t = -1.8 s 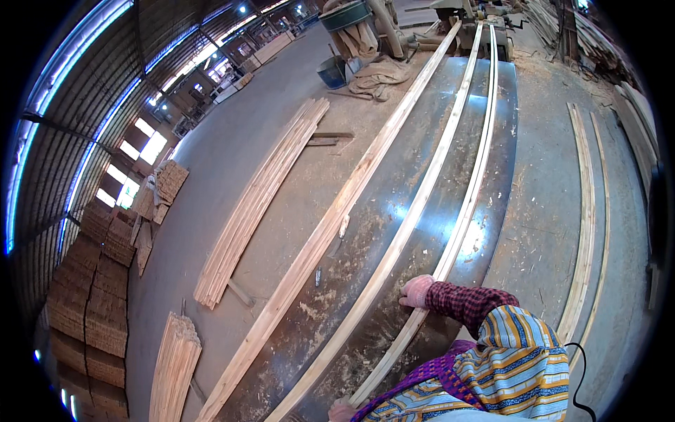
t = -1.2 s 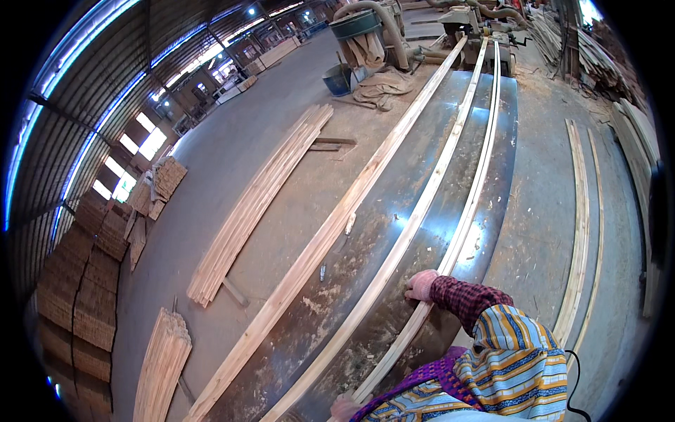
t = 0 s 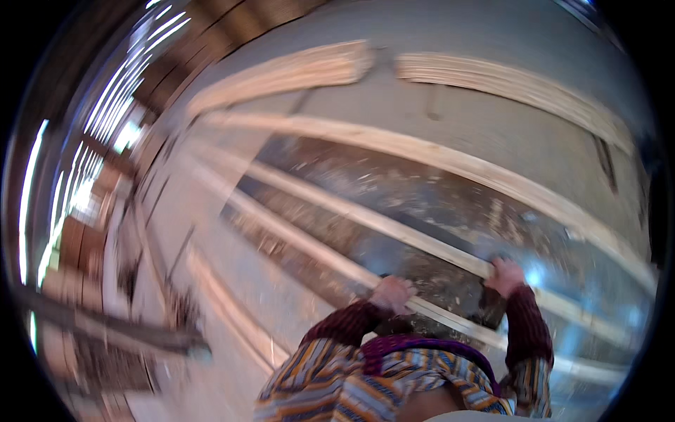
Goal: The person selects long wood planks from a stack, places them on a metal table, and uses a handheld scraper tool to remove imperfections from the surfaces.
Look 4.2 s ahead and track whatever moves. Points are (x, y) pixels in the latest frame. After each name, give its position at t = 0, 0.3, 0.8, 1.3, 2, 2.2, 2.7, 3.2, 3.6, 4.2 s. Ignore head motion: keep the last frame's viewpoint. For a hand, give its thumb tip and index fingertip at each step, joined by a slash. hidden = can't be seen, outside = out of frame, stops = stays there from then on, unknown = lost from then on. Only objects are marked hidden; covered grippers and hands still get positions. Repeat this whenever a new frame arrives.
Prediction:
bundle of long wood strips: (427, 309) (370, 280) (413, 304) (500, 345) (494, 345) (497, 343) (493, 347) stops
long pale wood strip: (406, 234) (386, 253) (426, 299) hidden hidden hidden hidden hidden hidden hidden
left hand: (409, 313)/(406, 295) (412, 312)/(411, 292) (408, 319)/(415, 292) (398, 324)/(402, 296) (380, 312)/(379, 293) (390, 323)/(391, 301) (395, 327)/(393, 303) (389, 322)/(391, 302) (388, 318)/(387, 302) (385, 319)/(385, 299)
right hand: (484, 284)/(491, 266) (483, 303)/(490, 301) (496, 328)/(494, 327) (503, 363)/(520, 334) (502, 363)/(512, 344) (506, 362)/(517, 344) (509, 345)/(517, 339) (525, 328)/(523, 341) stops

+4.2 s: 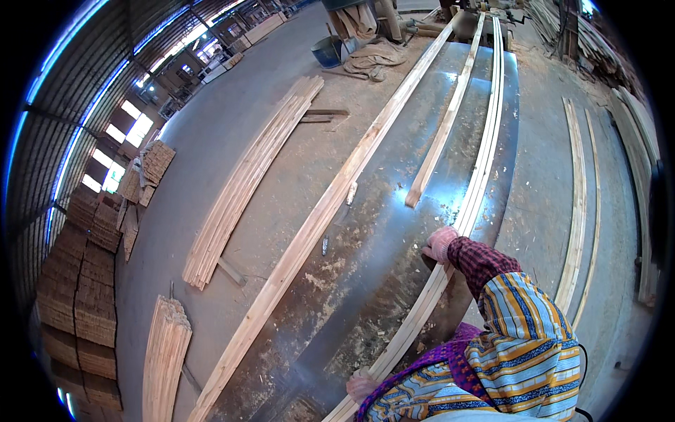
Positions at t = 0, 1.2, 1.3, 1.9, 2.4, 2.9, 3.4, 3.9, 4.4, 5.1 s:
bundle of long wood strips: (436, 285) (437, 287) (433, 289) (420, 308) (432, 284) (422, 302) (422, 309) (422, 310) (437, 292) (405, 349)
long knotty wood strip: (451, 114) (451, 114) (451, 114) (451, 114) (451, 114) (451, 114) (451, 114) (451, 114) (451, 114) (265, 358)
left hand: (384, 377)/(365, 374) (377, 372)/(370, 368) (384, 374)/(368, 371) (389, 363)/(366, 358) (389, 363)/(366, 357) (392, 371)/(369, 364) (398, 368)/(373, 360) (398, 369)/(374, 360) (399, 371)/(376, 361) (405, 371)/(381, 360)
right hand: (423, 250)/(434, 249) (426, 247)/(437, 246) (423, 248)/(434, 246) (393, 309)/(388, 308) (483, 390)/(467, 400) (477, 387)/(465, 386) (415, 278)/(415, 273) (428, 258)/(429, 256) (430, 232)/(427, 219) (386, 282)/(365, 265)

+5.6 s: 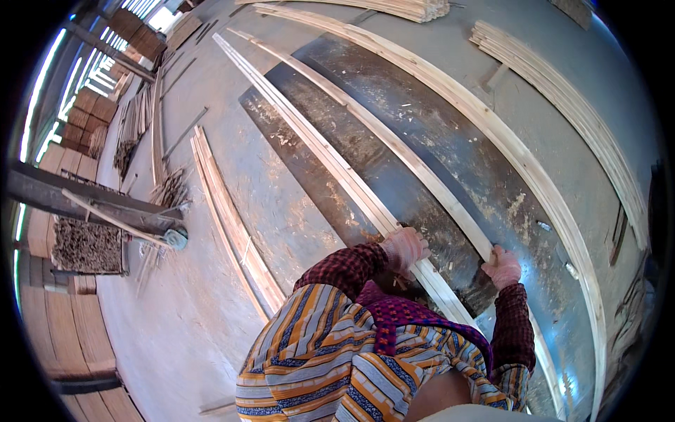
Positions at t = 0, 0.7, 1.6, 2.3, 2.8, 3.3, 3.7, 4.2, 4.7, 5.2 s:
bundle of long wood strips: (422, 269) (431, 273) (434, 274) (461, 306) (465, 302) (465, 302) (399, 224) (402, 235) (420, 259) (437, 274)
long knotty wood strip: (443, 198) (408, 229) (434, 276) hidden hidden hidden hidden hidden hidden hidden
left hand: (411, 277)/(420, 252) (412, 275)/(423, 248) (411, 277)/(435, 248) (408, 274)/(432, 245) (413, 268)/(437, 239) (414, 265)/(432, 234) (415, 274)/(440, 247) (415, 280)/(436, 255) (415, 284)/(436, 258) (418, 284)/(441, 258)
right hand: (485, 266)/(496, 249) (482, 294)/(485, 296) (457, 334)/(489, 311) (457, 331)/(482, 312) (462, 326)/(488, 307) (464, 327)/(488, 306) (467, 326)/(487, 313) (510, 316)/(514, 313) (507, 325)/(510, 325) (507, 328)/(510, 327)

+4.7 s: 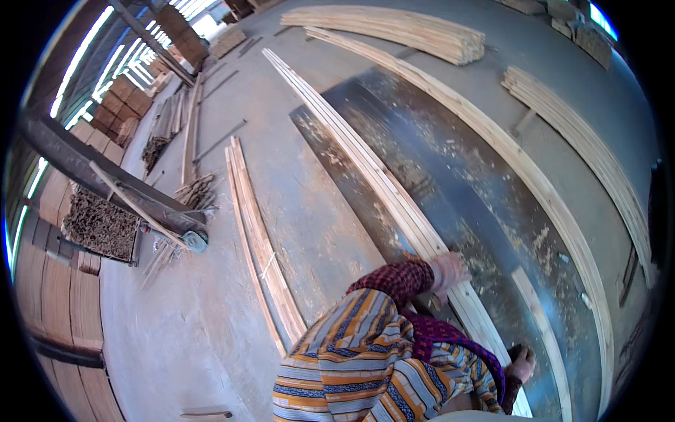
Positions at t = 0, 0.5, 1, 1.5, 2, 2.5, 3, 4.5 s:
bundle of long wood strips: (448, 276) (461, 294) (462, 304) (488, 350) (484, 342) (484, 342) (482, 339) (457, 320)
long pale wood strip: (548, 338) (548, 338) (548, 338) (548, 338) (548, 338) (548, 338) (548, 338) (589, 343)
left hand: (442, 300)/(463, 276) (445, 300)/(468, 277) (444, 301)/(465, 276) (431, 292)/(455, 268) (433, 279)/(448, 261) (436, 271)/(447, 259) (437, 265)/(445, 258) (435, 272)/(444, 265)
right hand: (525, 348)/(528, 348) (525, 351)/(527, 351) (522, 352)/(525, 352) (521, 342)/(520, 344) (520, 340)/(520, 341) (519, 339)/(518, 340) (518, 337)/(517, 340) (498, 283)/(504, 279)

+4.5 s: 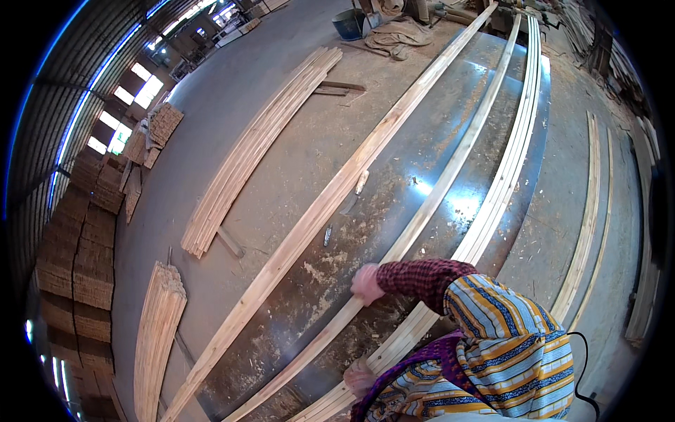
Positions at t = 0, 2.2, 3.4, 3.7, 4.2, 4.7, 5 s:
bundle of long wood strips: (417, 325) (376, 356) (382, 373) (371, 380) (350, 409) outside outside
long pale wood strip: (380, 274) outside hidden hidden hidden hidden hidden
left hand: (371, 364)/(363, 356) (389, 371)/(356, 350) (343, 383)/(355, 377) (350, 392)/(357, 381) (332, 421)/(340, 410) outside outside
right hand: (370, 302)/(367, 292) (447, 315)/(411, 295) (447, 325)/(436, 322) (450, 275)/(448, 273) (398, 331)/(403, 325) (312, 420)/(319, 412) outside

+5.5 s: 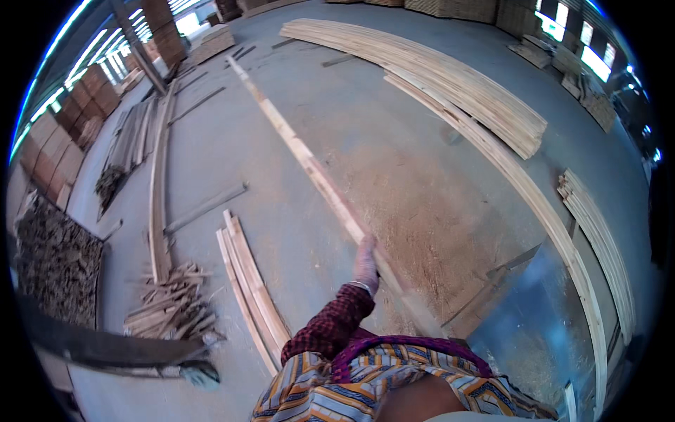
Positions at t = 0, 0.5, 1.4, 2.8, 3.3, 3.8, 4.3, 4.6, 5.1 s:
bundle of long wood strips: (380, 262) (328, 150) (314, 65) (343, 31) (345, 41) (342, 48) (343, 56) (345, 56) (351, 58)
left hand: (368, 235)/(375, 238) (315, 119)/(321, 131) (303, 54)/(307, 63) (336, 27)/(339, 32) (339, 36)/(340, 41) (336, 43)/(336, 49) (346, 52)/(346, 60) stops
right hand: (461, 341)/(465, 350) (402, 212)/(406, 237) (349, 70)/(355, 80) (362, 32)/(367, 38) (362, 44)/(367, 50) (355, 50)/(360, 56) (354, 58)/(356, 64) (355, 55)/(357, 61) (358, 62)/(359, 67)

